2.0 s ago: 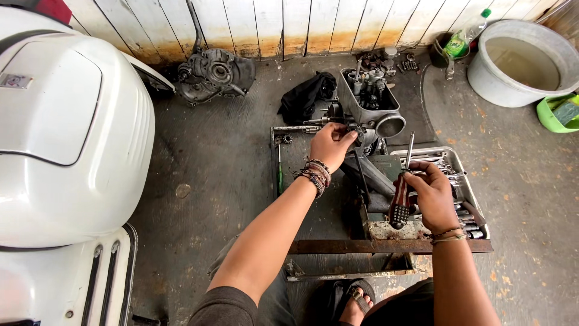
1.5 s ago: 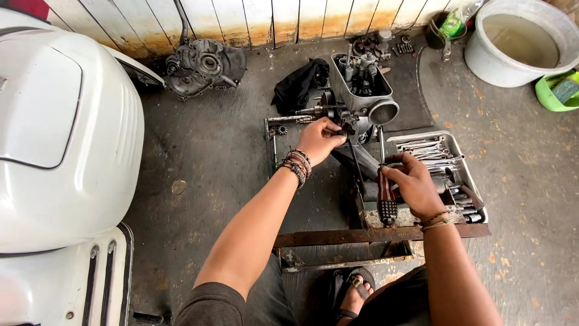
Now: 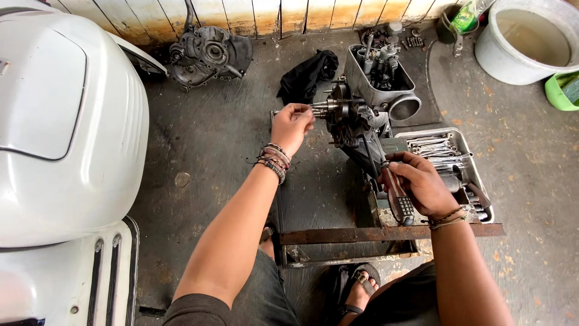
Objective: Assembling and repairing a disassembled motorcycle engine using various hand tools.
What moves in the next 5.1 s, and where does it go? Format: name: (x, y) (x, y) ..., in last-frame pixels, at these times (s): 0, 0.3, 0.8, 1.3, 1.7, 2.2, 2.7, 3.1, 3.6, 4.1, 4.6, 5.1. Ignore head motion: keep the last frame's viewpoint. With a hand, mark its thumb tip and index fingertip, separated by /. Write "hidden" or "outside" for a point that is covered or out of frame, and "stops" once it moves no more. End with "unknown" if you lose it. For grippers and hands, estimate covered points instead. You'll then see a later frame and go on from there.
red-handled screwdriver: (393, 184) (378, 179) (356, 181) (357, 181) (363, 182) (384, 192) (379, 189) (366, 172) (308, 152) (298, 146) (299, 144) (300, 150)
left hand: (312, 113)/(311, 110) (359, 148)/(356, 152) (358, 154)/(356, 153) (357, 158)/(356, 155) (364, 158)/(360, 159) (382, 151)/(378, 152) (361, 162)/(359, 165) (289, 147)/(287, 148) (300, 132)/(298, 133) (289, 132)/(290, 128) stops
right hand: (391, 166)/(385, 158) (379, 161)/(373, 156) (356, 164)/(360, 158) (359, 166)/(361, 158) (361, 166)/(364, 160) (382, 181)/(376, 168) (377, 175)/(374, 167) (364, 161)/(362, 152) (305, 151)/(305, 143) (299, 142)/(302, 138) (298, 141)/(301, 138) (300, 147)/(304, 143)

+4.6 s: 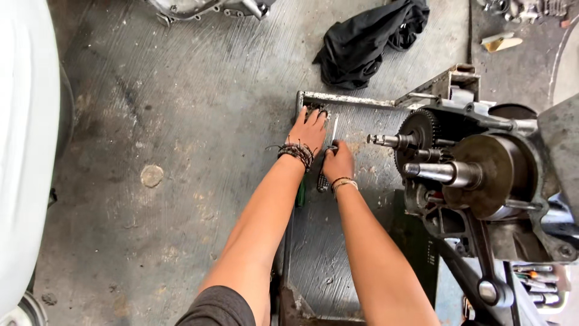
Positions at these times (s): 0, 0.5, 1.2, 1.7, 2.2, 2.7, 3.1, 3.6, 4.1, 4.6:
red-handled screwdriver: (329, 156) (328, 166) (326, 170) stops
small metal gear: (322, 113) (336, 121) (365, 137) (396, 153) hidden hidden hidden hidden hidden hidden
left hand: (322, 134)/(320, 129) (325, 134)/(326, 133) (356, 135)/(366, 122) (385, 155)/(394, 141) (417, 171)/(421, 140) (421, 171)/(430, 142) (430, 171)/(438, 149) (436, 170)/(443, 152) (429, 172)/(436, 145) (429, 163)/(434, 142)
right hand: (329, 151)/(333, 143) (330, 160)/(336, 152) (353, 152)/(349, 143) (402, 155)/(396, 157) (431, 162)/(424, 165) (432, 160)/(420, 159) (429, 154)/(412, 149) (424, 159)/(405, 151) (437, 163)/(420, 154) (431, 163)/(416, 149)

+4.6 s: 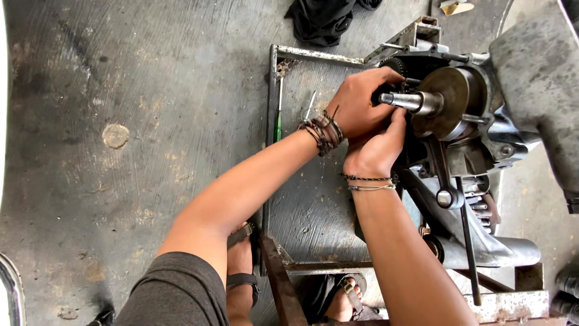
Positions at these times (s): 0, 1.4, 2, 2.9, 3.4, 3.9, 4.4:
left hand: (400, 99)/(405, 80) (403, 92)/(402, 79) (295, 120)/(289, 123) (312, 150)/(297, 135) (304, 148)/(293, 140) (307, 149)/(293, 141) (307, 142)/(295, 143)
right hand: (401, 100)/(388, 89) (395, 106)/(383, 100) (321, 121)/(316, 128) (317, 148)/(326, 155) (321, 155)/(329, 158) (319, 154)/(328, 154) (301, 133)/(310, 133)

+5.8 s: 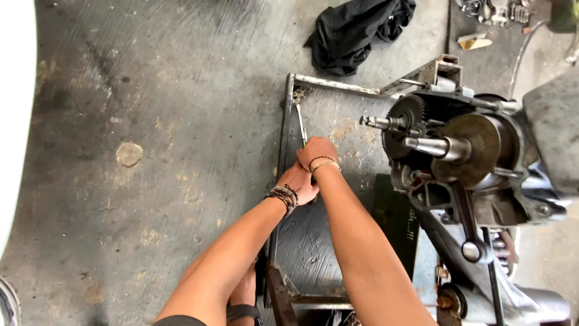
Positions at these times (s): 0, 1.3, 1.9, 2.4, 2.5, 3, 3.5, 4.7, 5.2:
green-handled screwdriver: (304, 139) hidden outside outside outside outside outside outside outside
left hand: (317, 176)/(311, 167) outside/(447, 295) outside outside outside outside/(430, 325) outside outside outside
right hand: (297, 148)/(309, 150) outside outside outside outside outside outside (469, 321)/outside outside

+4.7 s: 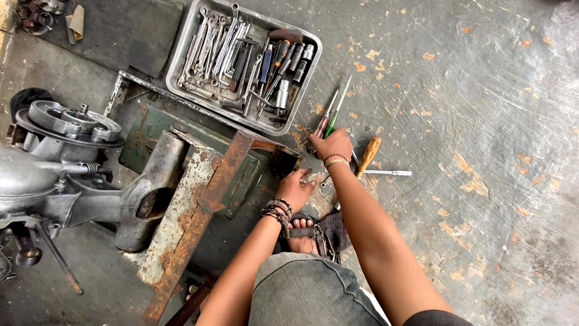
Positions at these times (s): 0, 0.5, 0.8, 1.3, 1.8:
green-handled screwdriver: (335, 115) (340, 130) stops
wooden-handled tool: (367, 158) (367, 158) (367, 156) (359, 128) (348, 117)
right hand: (308, 138)/(333, 140) (325, 139)/(341, 148) (352, 170)/(372, 166) (343, 144)/(358, 141) (331, 135)/(346, 129)

